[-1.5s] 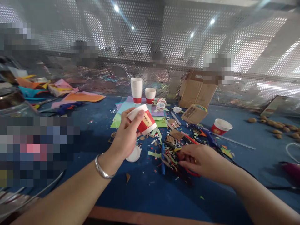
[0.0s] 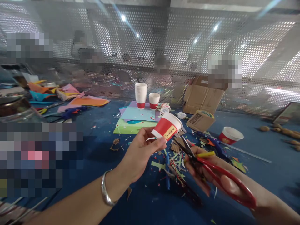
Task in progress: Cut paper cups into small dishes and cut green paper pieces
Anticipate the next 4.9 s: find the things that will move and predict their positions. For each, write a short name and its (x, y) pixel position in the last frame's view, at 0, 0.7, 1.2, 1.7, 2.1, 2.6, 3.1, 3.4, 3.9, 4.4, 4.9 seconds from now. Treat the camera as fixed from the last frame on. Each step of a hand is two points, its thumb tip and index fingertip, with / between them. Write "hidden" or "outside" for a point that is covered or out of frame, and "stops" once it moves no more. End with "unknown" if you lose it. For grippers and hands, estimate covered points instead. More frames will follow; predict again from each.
red and white paper cup: (166, 128) (168, 128) (170, 130) (170, 129) (171, 130) (180, 139) stops
red-handled scissors: (209, 169) (207, 172) (208, 173) (205, 171) (206, 173) (202, 168) (203, 174) (201, 176) (198, 177) stops
left hand: (167, 136)/(160, 130) (168, 138)/(160, 131) (171, 143)/(163, 134) (170, 141)/(159, 133) (173, 148)/(164, 136) (179, 149)/(168, 143) (183, 154)/(170, 145) (181, 154)/(170, 146) (178, 155)/(170, 148) (173, 143)/(168, 141) (177, 149)/(168, 144)
right hand: (228, 180)/(195, 175) (212, 181)/(201, 180) (202, 170)/(188, 172) (193, 167)/(189, 173) (194, 166)/(187, 170) (189, 162)/(191, 172) (185, 164)/(196, 186) (181, 165)/(190, 183) (176, 169)/(182, 181) (176, 168)/(182, 179) (175, 172)/(180, 175)

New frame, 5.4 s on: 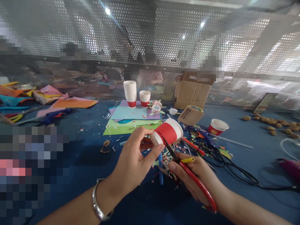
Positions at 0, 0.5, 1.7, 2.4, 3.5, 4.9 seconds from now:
left hand: (164, 147)/(157, 136) (166, 154)/(161, 141) (164, 143)/(157, 141) (163, 151)/(159, 142) (162, 138)/(158, 141) (164, 149)/(158, 141)

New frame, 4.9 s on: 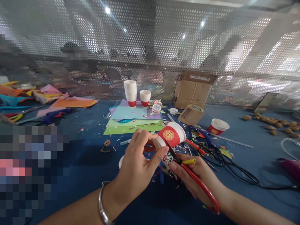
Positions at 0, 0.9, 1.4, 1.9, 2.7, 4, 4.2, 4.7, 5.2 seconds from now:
left hand: (165, 149)/(159, 141) (163, 138)/(159, 141) (162, 137)/(157, 137) (164, 140)/(159, 142) (166, 142)/(155, 135) (164, 145)/(154, 137) (164, 146)/(156, 138) (166, 148)/(156, 141) (166, 147)/(156, 136)
right hand: (168, 166)/(172, 172) (168, 166)/(172, 173) (169, 164)/(171, 170) (169, 164)/(169, 169) (167, 166)/(174, 173) (165, 171)/(172, 170) (166, 171)/(171, 169) (166, 170)/(173, 172) (167, 168)/(176, 174)

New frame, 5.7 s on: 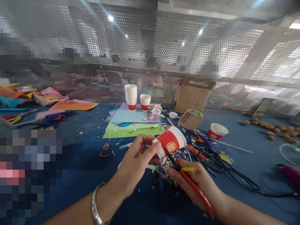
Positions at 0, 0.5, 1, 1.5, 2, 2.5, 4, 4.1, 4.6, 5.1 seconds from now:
left hand: (160, 140)/(156, 142) (159, 141)/(155, 139) (164, 145)/(156, 143) (164, 146)/(159, 148) (164, 145)/(158, 146) (165, 145)/(159, 147) (166, 149)/(158, 143) (166, 151)/(159, 143) (167, 154)/(159, 144) (165, 146)/(159, 147)

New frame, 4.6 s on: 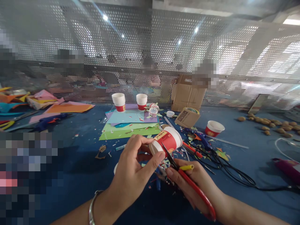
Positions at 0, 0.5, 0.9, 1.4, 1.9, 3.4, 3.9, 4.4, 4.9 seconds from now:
red and white paper cup: (165, 142) (165, 142) (166, 142) (164, 143) (165, 143) (164, 147) (162, 147) stops
left hand: (162, 154)/(154, 144) (159, 146)/(155, 147) (161, 152)/(155, 148) (161, 150)/(155, 149) (162, 153)/(156, 149) (162, 159)/(157, 151) (161, 159)/(152, 155) (162, 158)/(156, 152) (161, 159)/(156, 153)
right hand: (165, 168)/(172, 179) (162, 174)/(170, 178) (162, 176)/(171, 181) (163, 174)/(168, 179) (164, 171)/(169, 178) (162, 172)/(165, 180) (161, 176)/(170, 182) (162, 176)/(169, 180) (161, 175)/(171, 182)

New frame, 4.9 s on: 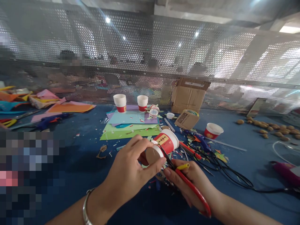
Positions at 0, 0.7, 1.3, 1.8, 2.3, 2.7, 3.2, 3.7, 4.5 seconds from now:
red and white paper cup: (161, 148) (162, 150) (154, 149) (157, 148) (158, 150) (160, 152) (161, 154) (159, 151) (161, 155)
red-handled scissors: (182, 178) (183, 177) (187, 160) (186, 164) (182, 166) (180, 170) (185, 172) stops
left hand: (162, 159)/(156, 153) (164, 162)/(158, 157) (154, 147)/(156, 140) (154, 151)/(158, 137) (160, 163)/(154, 140) (164, 165)/(157, 143) (164, 166)/(157, 145) (159, 159)/(155, 144) (162, 160)/(159, 148)
right hand: (161, 174)/(171, 181) (161, 174)/(164, 176) (168, 156)/(176, 164) (169, 162)/(175, 163) (166, 171)/(171, 161) (168, 168)/(174, 163) (173, 162)/(181, 168) (174, 162)/(180, 167) (179, 158)/(178, 161)

